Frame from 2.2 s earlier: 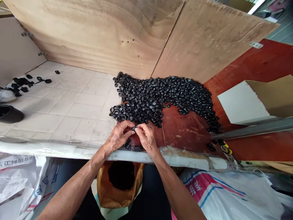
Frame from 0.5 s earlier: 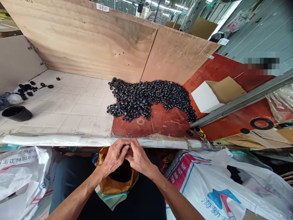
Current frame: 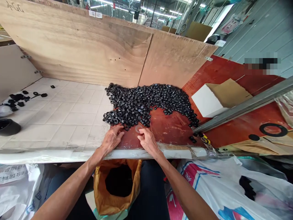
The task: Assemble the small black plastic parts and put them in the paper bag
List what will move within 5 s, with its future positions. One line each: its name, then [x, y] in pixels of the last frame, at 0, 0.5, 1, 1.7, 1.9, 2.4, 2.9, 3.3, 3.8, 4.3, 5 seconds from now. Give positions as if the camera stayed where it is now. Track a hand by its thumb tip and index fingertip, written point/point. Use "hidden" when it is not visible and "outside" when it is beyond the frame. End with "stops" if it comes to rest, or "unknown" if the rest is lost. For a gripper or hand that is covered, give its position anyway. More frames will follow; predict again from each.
small black plastic part: hidden hidden [121, 133] [125, 132] [127, 132] [127, 132] [127, 132] [127, 132] [121, 128] stops
left hand: [122, 132]/[123, 128] [125, 134]/[123, 129] [122, 135]/[123, 130] [127, 134]/[126, 129] [127, 134]/[126, 130] [127, 133]/[127, 130] [127, 134]/[127, 131] [126, 134]/[127, 130] [120, 131]/[120, 128] stops
right hand: [140, 136]/[138, 132] [134, 132]/[132, 126] [133, 132]/[131, 130] [131, 132]/[129, 129] [130, 133]/[128, 131] [130, 133]/[128, 130] [129, 133]/[128, 131] [130, 131]/[128, 129] [124, 125]/[122, 123] [124, 128]/[122, 125] [123, 126]/[121, 123]

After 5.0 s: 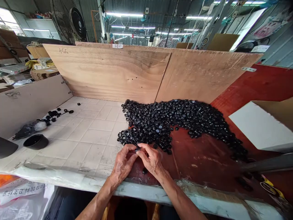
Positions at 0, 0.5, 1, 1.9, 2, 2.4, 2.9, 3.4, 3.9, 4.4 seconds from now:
small black plastic part: [137, 150] [136, 151] [137, 151] [137, 151] [137, 150] [137, 164] [130, 178] [131, 176] stops
small black plastic part: [145, 171] [145, 171] [145, 171] [145, 171] [145, 171] [145, 171] [145, 170] [145, 167] [141, 157] [139, 156]
left hand: [136, 153]/[135, 150] [135, 154]/[135, 149] [135, 154]/[135, 150] [138, 154]/[136, 150] [138, 154]/[136, 150] [137, 168]/[136, 163] [126, 180]/[130, 175] [135, 150]/[138, 146] [135, 160]/[141, 154] [139, 160]/[138, 155]
right hand: [139, 151]/[137, 146] [140, 150]/[144, 159] [141, 149]/[142, 157] [140, 151]/[139, 152] [140, 150]/[140, 152] [140, 166]/[140, 163] [140, 170]/[141, 164] [144, 168]/[142, 168] [142, 162]/[141, 154] [142, 160]/[140, 157]

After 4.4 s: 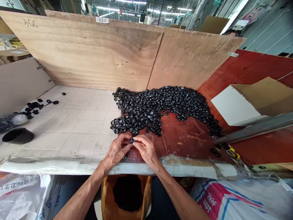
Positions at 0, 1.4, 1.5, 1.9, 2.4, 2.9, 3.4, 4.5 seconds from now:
small black plastic part: [132, 141] [133, 142] [133, 142] [133, 143] [133, 141] [132, 140] [131, 145] [137, 159]
left hand: [132, 144]/[131, 140] [131, 145]/[132, 140] [131, 144]/[132, 140] [131, 145]/[133, 140] [131, 144]/[131, 140] [131, 143]/[131, 140] [130, 147]/[133, 145] [124, 143]/[127, 144]
right hand: [134, 143]/[133, 141] [135, 143]/[135, 139] [135, 144]/[135, 138] [137, 141]/[135, 139] [138, 139]/[136, 145] [134, 143]/[135, 147] [134, 144]/[136, 148] [135, 141]/[131, 137]

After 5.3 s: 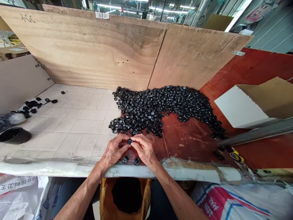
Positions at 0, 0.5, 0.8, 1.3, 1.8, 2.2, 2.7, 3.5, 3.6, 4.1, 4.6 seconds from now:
small black plastic part: [130, 141] [131, 142] [131, 141] [130, 142] [131, 142] [131, 143] [130, 141] [130, 141] [130, 142] [130, 141] [124, 150]
left hand: [130, 145]/[129, 140] [130, 145]/[131, 142] [130, 145]/[130, 141] [131, 145]/[130, 141] [132, 146]/[131, 143] [131, 145]/[132, 142] [131, 144]/[130, 141] [130, 145]/[130, 141] [131, 145]/[131, 141] [130, 144]/[131, 141] [132, 150]/[127, 152]
right hand: [133, 142]/[130, 141] [133, 142]/[132, 141] [133, 143]/[131, 141] [133, 142]/[130, 141] [134, 142]/[132, 138] [133, 140]/[132, 144] [134, 141]/[136, 149] [133, 142]/[132, 141] [133, 142]/[132, 143] [134, 144]/[132, 142] [137, 141]/[138, 144]

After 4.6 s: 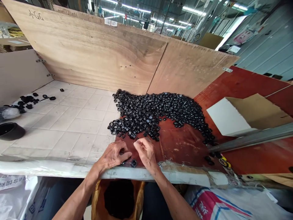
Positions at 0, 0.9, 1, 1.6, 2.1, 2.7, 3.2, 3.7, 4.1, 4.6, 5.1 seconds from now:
small black plastic part: [122, 152] [128, 161] stops
left hand: [130, 151]/[125, 154] [127, 144]/[129, 139] [127, 144]/[130, 139] [127, 145]/[128, 141] [130, 146]/[130, 142] [130, 146]/[131, 143] [128, 146]/[131, 142] [128, 146]/[132, 142] [128, 146]/[130, 142] stops
right hand: [136, 143]/[137, 146] [133, 146]/[134, 142] [134, 146]/[134, 141] [133, 145]/[133, 142] [132, 146]/[131, 143] [132, 143]/[132, 143] [133, 143]/[138, 152] [133, 142]/[134, 147] [132, 146]/[130, 144] [132, 141]/[133, 149] [132, 144]/[131, 145]

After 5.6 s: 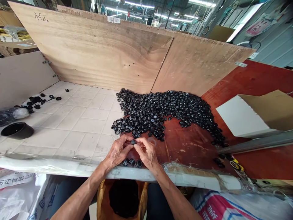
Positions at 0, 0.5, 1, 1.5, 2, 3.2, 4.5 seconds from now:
small black plastic part: [125, 163] [125, 163] [125, 163] [133, 166] hidden hidden hidden
small black plastic part: [132, 163] [132, 163] [132, 163] [137, 167] hidden hidden hidden
small black plastic part: [133, 142] [134, 142] [134, 144] [137, 161] hidden hidden hidden
left hand: [132, 145]/[133, 141] [133, 146]/[135, 142] [133, 147]/[135, 144] [137, 159]/[139, 160] [122, 188]/[123, 186] outside [121, 177]/[117, 176]
right hand: [136, 144]/[135, 146] [137, 144]/[135, 142] [136, 145]/[135, 144] [139, 159]/[140, 164] [150, 188]/[149, 191] [161, 218]/outside [168, 162]/[168, 158]

